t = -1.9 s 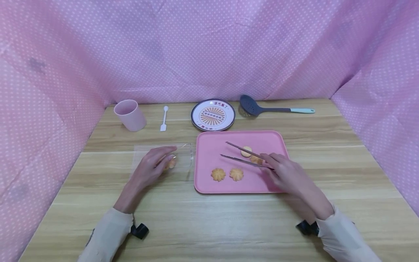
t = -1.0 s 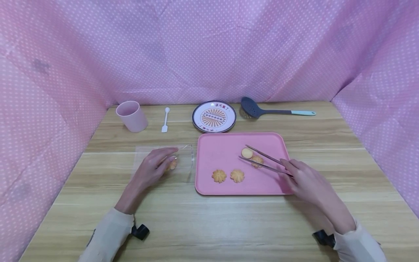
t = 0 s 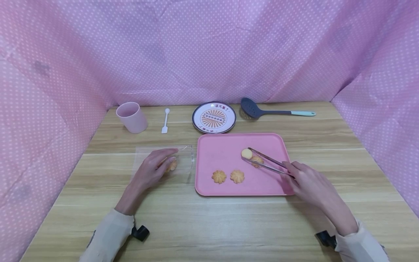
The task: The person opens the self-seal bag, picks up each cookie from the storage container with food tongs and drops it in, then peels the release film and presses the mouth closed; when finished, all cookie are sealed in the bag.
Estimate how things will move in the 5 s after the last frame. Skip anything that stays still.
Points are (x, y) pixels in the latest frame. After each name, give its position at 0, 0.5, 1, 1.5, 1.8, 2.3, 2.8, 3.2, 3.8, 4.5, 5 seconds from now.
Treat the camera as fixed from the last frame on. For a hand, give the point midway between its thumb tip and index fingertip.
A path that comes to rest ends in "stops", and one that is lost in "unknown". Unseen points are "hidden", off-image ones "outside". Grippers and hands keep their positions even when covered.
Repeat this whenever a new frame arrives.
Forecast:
metal food tongs: (270, 163) (268, 162) (259, 162) (247, 160) (240, 160) (229, 160) (220, 160) (211, 162) (199, 164) (193, 164) (204, 164)
pale round cookie: (247, 154) (245, 153) (235, 155) (223, 155) (216, 155) (203, 156) (194, 157) (186, 159) (174, 162) (170, 163) hidden
right hand: (284, 172) (283, 172) (272, 172) (260, 168) (254, 167) (241, 167) (231, 166) (222, 166) (208, 166) (201, 166) (215, 167)

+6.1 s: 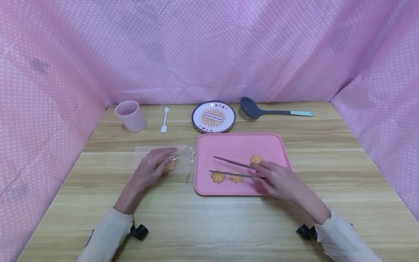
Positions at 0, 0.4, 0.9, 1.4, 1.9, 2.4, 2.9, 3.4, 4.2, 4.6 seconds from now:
metal food tongs: (238, 170) (241, 175) (244, 178) (243, 178) (240, 174) (232, 166) (225, 162) (217, 161) (201, 162) (194, 162)
golden flower-shaped cookie: (218, 177) (218, 177) (218, 177) (218, 175) (215, 171) (207, 164) (200, 159) (193, 157) (177, 159) (172, 160)
right hand: (253, 174) (257, 179) (258, 182) (259, 182) (256, 178) (247, 171) (238, 166) (229, 165) (209, 165) (203, 165)

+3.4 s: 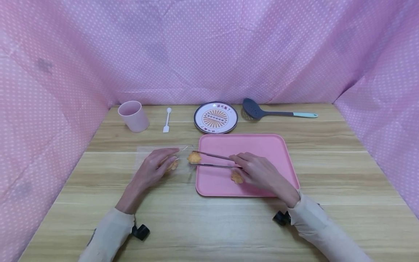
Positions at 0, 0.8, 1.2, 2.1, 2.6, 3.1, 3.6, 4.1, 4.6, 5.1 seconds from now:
metal food tongs: (219, 162) (203, 162) (196, 162) (200, 163) (212, 164) (232, 167) (245, 169) (256, 174) (261, 179) (264, 180)
golden flower-shaped cookie: (194, 158) (179, 159) (174, 161) (173, 165) stops
right hand: (231, 166) (211, 165) (205, 166) (209, 167) (224, 168) (246, 171) (261, 175) (273, 179) (279, 185) (282, 186)

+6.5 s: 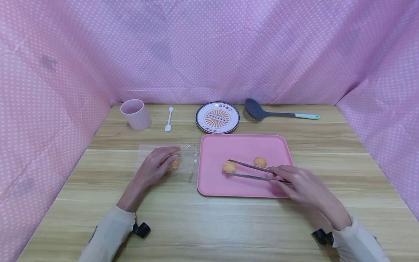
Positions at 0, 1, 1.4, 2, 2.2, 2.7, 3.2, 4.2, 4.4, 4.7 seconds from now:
metal food tongs: (255, 172) (238, 165) (231, 164) (220, 161) (215, 161) (206, 161) (201, 161) (197, 163) (198, 163) (205, 162)
golden flower-shaped cookie: (229, 167) (212, 161) (205, 160) (193, 158) (190, 157) (181, 158) (177, 159) (175, 162) (177, 165) (177, 165)
right hand: (272, 177) (251, 170) (244, 167) (231, 164) (226, 164) (216, 164) (210, 164) (205, 166) (207, 166) (214, 165)

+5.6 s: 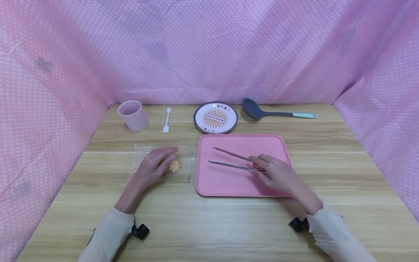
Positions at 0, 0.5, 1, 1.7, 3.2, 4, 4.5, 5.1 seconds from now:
metal food tongs: (238, 162) (257, 163) (271, 166) (281, 171) (277, 170) (267, 167) (253, 164) (236, 162)
golden flower-shaped cookie: (259, 167) (259, 167) (259, 167) (259, 167) (254, 161) (240, 160) (226, 157) (209, 158)
right hand: (250, 166) (272, 170) (287, 174) (297, 180) (295, 179) (284, 175) (267, 170) (248, 167)

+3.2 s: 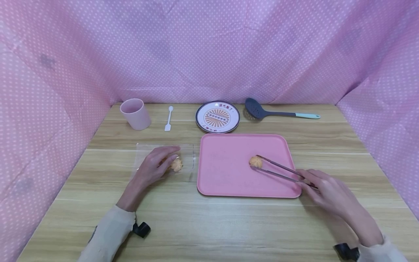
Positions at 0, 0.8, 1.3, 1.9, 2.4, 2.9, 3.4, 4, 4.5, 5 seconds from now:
metal food tongs: (280, 171) (269, 167) (255, 164) (238, 162) (226, 162) (215, 163) (206, 163) (200, 162) stops
golden flower-shaped cookie: (256, 162) (242, 160) (228, 157) (211, 157) (199, 158) (189, 160) (181, 161) (176, 161) stops
right hand: (298, 180) (286, 176) (270, 170) (250, 167) (237, 166) (225, 167) (215, 166) (208, 165) stops

